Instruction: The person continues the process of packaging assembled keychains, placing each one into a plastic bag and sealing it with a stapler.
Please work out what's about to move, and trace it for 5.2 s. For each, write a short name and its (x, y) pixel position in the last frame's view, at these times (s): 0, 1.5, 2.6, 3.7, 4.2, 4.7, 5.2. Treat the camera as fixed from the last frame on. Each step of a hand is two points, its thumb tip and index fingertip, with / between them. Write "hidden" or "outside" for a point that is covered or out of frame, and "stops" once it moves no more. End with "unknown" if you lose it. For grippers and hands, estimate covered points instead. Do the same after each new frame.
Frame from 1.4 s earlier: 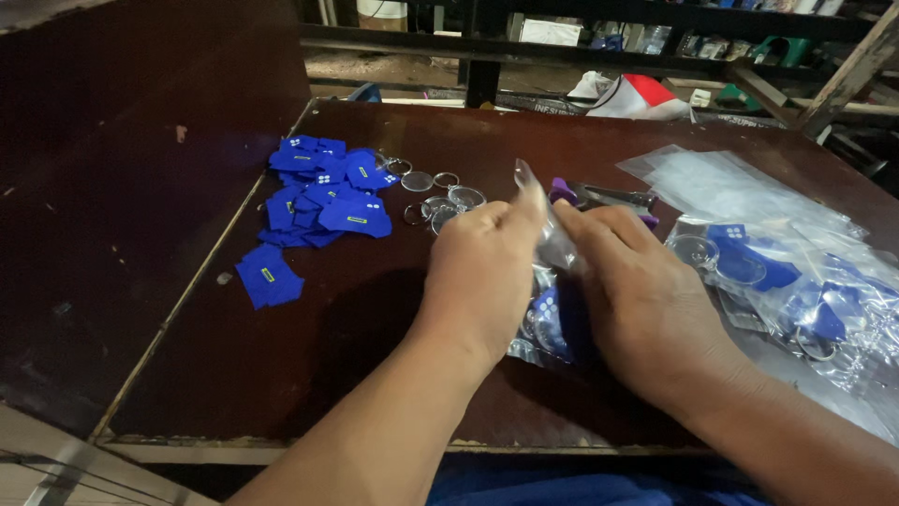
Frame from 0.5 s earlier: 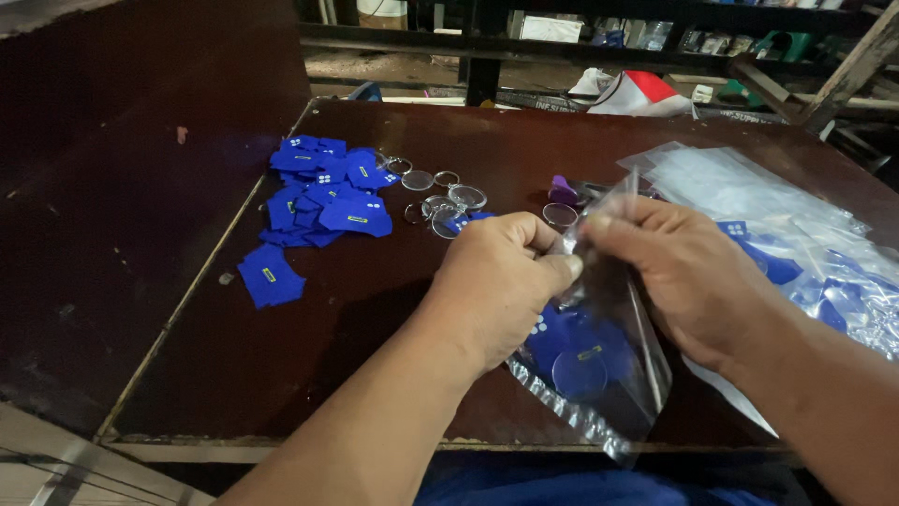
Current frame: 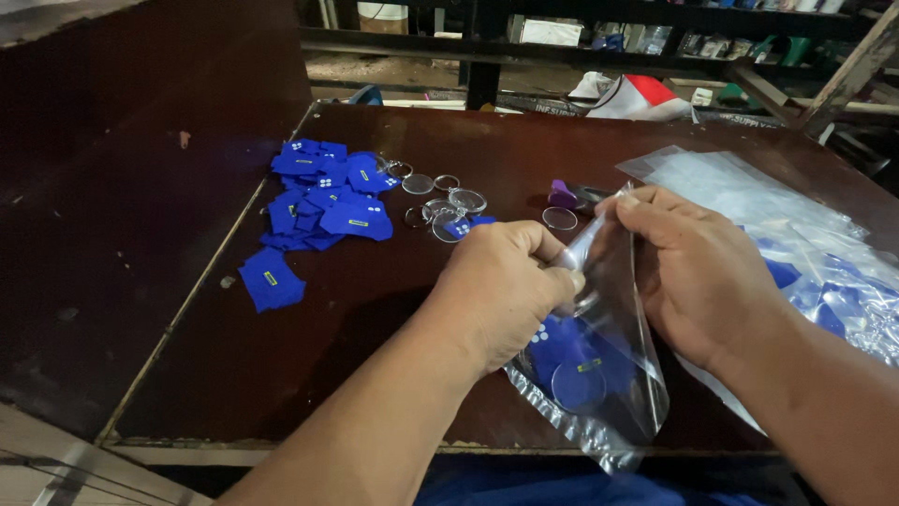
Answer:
clear bag filled with blue pieces and keychain: (590, 344) (579, 294) (585, 327) (594, 343) (589, 344) (590, 326) (600, 334)
left hand: (575, 283)/(573, 284) (543, 239)/(541, 239) (563, 260)/(579, 245) (544, 273)/(581, 263) (561, 228)/(562, 229) (545, 258)/(548, 271) (558, 270)/(556, 284)
right hand: (623, 203)/(605, 213) (612, 236)/(591, 246) (607, 240)/(599, 225) (636, 255)/(602, 255) (595, 279)/(583, 219) (583, 266)/(583, 257) (591, 271)/(592, 262)

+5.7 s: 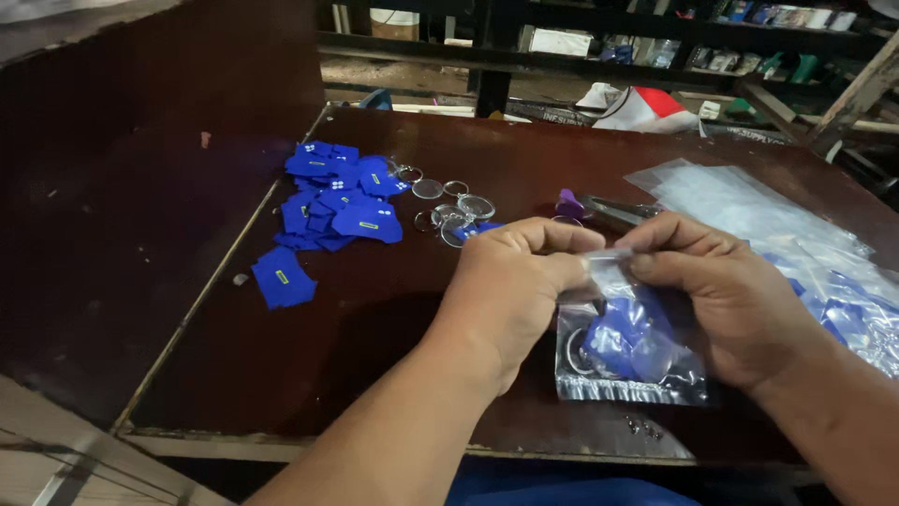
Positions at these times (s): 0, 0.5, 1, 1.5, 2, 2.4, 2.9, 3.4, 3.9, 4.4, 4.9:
clear bag filled with blue pieces and keychain: (625, 332) (609, 340) (596, 344) (591, 340) (592, 346) (592, 345) (585, 318) (584, 321) stops
purple and metal stapler: (607, 211) (607, 211) (607, 211) (607, 211) (607, 211) (607, 211) (607, 211) (651, 160) (616, 170) (625, 196) (603, 216)
left hand: (592, 274)/(604, 249) (556, 275)/(584, 272) (553, 280)/(586, 281) (569, 276)/(564, 292) (567, 279)/(566, 291) (573, 280)/(569, 295) (557, 262)/(554, 279) (555, 263)/(553, 278) (565, 267)/(552, 288) (554, 271)/(559, 280) (541, 277)/(550, 268)
right hand: (630, 268)/(628, 254) (641, 276)/(614, 270) (587, 277)/(592, 278) (593, 275)/(596, 284) (591, 280)/(597, 292) (590, 276)/(595, 287) (640, 211)/(636, 187) (674, 161)/(632, 167) (621, 156)/(590, 167) (613, 186)/(609, 193) (586, 201)/(594, 208)

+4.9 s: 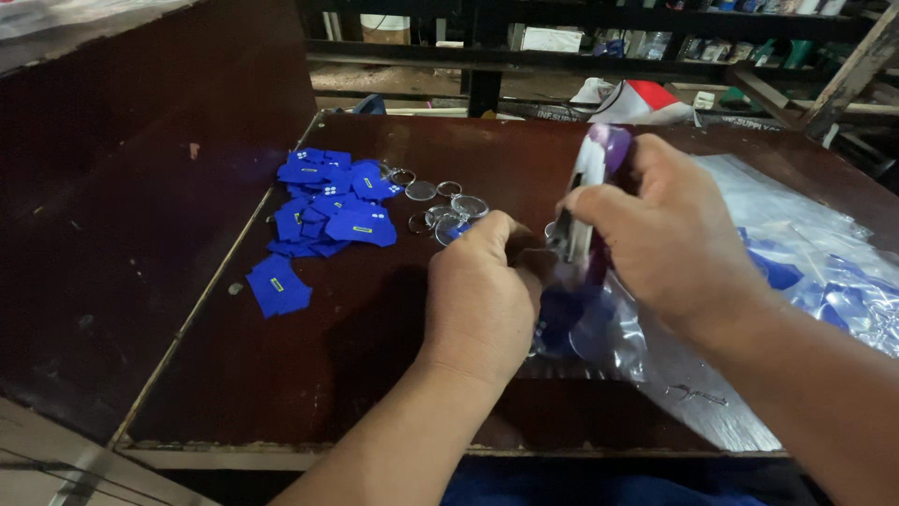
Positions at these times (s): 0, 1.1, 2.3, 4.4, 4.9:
clear bag filled with blue pieces and keychain: (583, 320) (593, 309) (572, 272) (735, 277) (735, 277)
purple and metal stapler: (590, 208) (599, 180) hidden (601, 263) (601, 263)
clear plastic bag: hidden hidden hidden (760, 143) (781, 144)
left hand: (533, 273)/(542, 263) (596, 262)/(557, 279) (558, 256)/(557, 260) (547, 249)/(550, 253) (555, 242)/(558, 252)
right hand: (573, 194)/(583, 200) (617, 117)/(584, 176) (602, 239)/(602, 184) (858, 175)/(872, 179) (865, 135)/(869, 147)

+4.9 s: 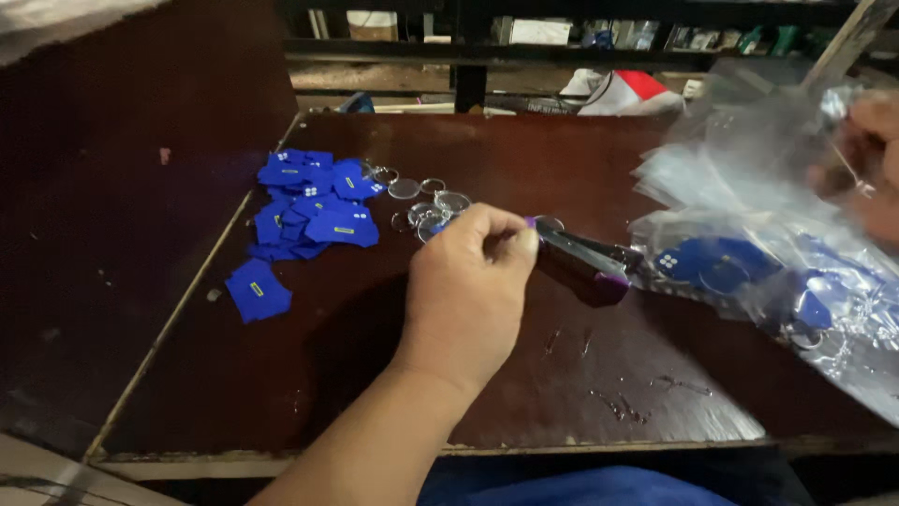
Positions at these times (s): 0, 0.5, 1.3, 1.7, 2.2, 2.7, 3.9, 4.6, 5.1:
clear plastic bag: (759, 134) (560, 191) (512, 238) (546, 316) (523, 326) (484, 341) (479, 328) (518, 312) (508, 300)
clear plastic bag: hidden (622, 192) (709, 163) hidden hidden hidden hidden hidden hidden
clear round keychain with metal ring: (448, 200) (448, 200) (448, 200) (448, 200) (448, 200) hidden (527, 115) (554, 205) (574, 271)
left hand: (530, 239)/(534, 249) (564, 205)/(555, 194) (459, 203)/(470, 197) (517, 242)/(521, 246) (475, 239)/(469, 256) (461, 253)/(447, 274) (437, 247)/(438, 270) (447, 226)/(463, 242) (464, 228)/(469, 232)
right hand: (839, 123)/(843, 134) (660, 232)/(662, 220) (791, 182)/(783, 184) (589, 180)/(570, 158) (511, 194)/(516, 230) (476, 198)/(468, 186) (542, 115)/(541, 96) (567, 236)/(543, 216) (561, 218)/(548, 226)

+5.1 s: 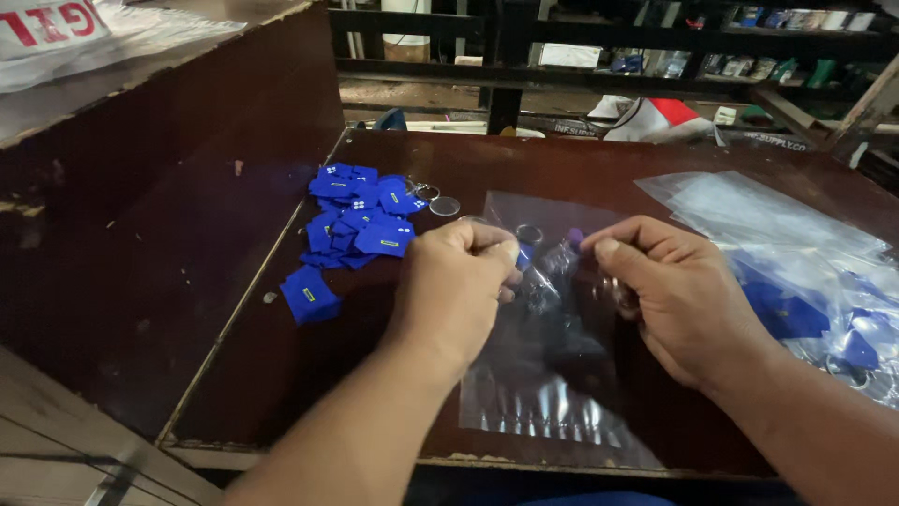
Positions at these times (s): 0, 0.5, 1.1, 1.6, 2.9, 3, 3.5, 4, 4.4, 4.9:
clear plastic bag: (548, 316) (529, 288) (522, 293) (526, 306) (542, 321) (543, 320) (542, 313) (552, 302) (549, 310) (574, 292)
clear round keychain with metal ring: (615, 292) (602, 281) (586, 279) (642, 233) (594, 201) (591, 203) (583, 231) (556, 223) (567, 227) (565, 251)
left hand: (510, 245)/(514, 249) (498, 224)/(498, 252) (485, 233)/(494, 243) (495, 235)/(497, 254) (524, 250)/(517, 262) (525, 251)/(519, 261) (524, 246)/(516, 262) (511, 246)/(518, 257) (514, 249)/(519, 261) (528, 244)/(538, 238)
right hand: (604, 240)/(591, 247) (593, 272)/(586, 236) (609, 282)/(585, 266) (651, 241)/(637, 240) (598, 167)/(572, 176) (591, 167)/(572, 184) (573, 178)/(565, 202) (585, 222)/(544, 220) (570, 206)/(549, 197) (581, 130)/(557, 113)

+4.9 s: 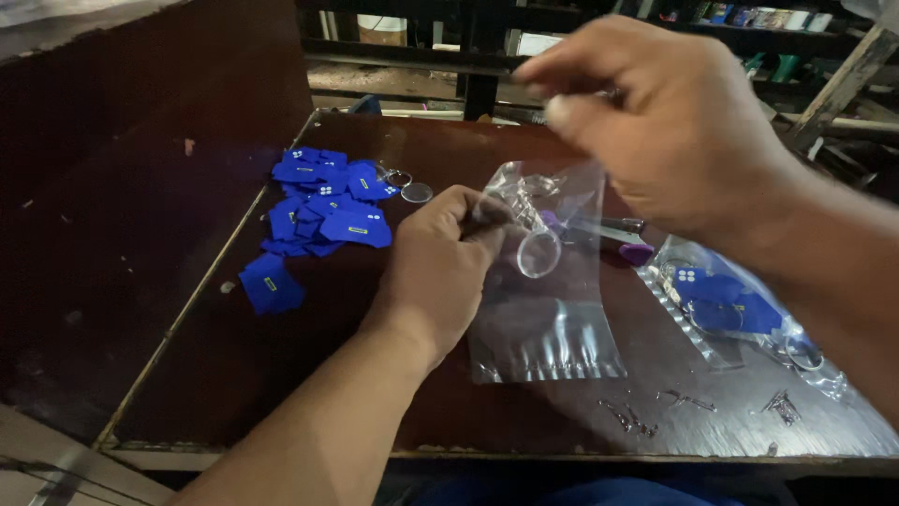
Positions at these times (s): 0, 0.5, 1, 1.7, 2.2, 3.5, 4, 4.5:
clear plastic bag: (545, 278) (541, 271) (554, 256) (548, 269) (553, 271) (563, 270) (589, 256) (574, 270)
clear round keychain with metal ring: (535, 236) (522, 247) (518, 284) (515, 320) (518, 321) (531, 319) (547, 303) (539, 330)
clear round plastic disc: hidden hidden hidden (442, 213) hidden hidden hidden (488, 239)
left hand: (499, 230)/(509, 223) (496, 232)/(501, 214) (542, 258)/(526, 236) (510, 253)/(515, 241) (487, 224)/(489, 223) (463, 226)/(452, 229) (453, 233)/(447, 245) (475, 237)/(504, 222)
right hand: (551, 108)/(526, 90) (562, 180)/(546, 147) (581, 150)/(575, 131) (576, 253)/(589, 246) (586, 257)/(593, 246) (603, 258)/(617, 244) (629, 248)/(644, 238) (609, 256)/(615, 240)

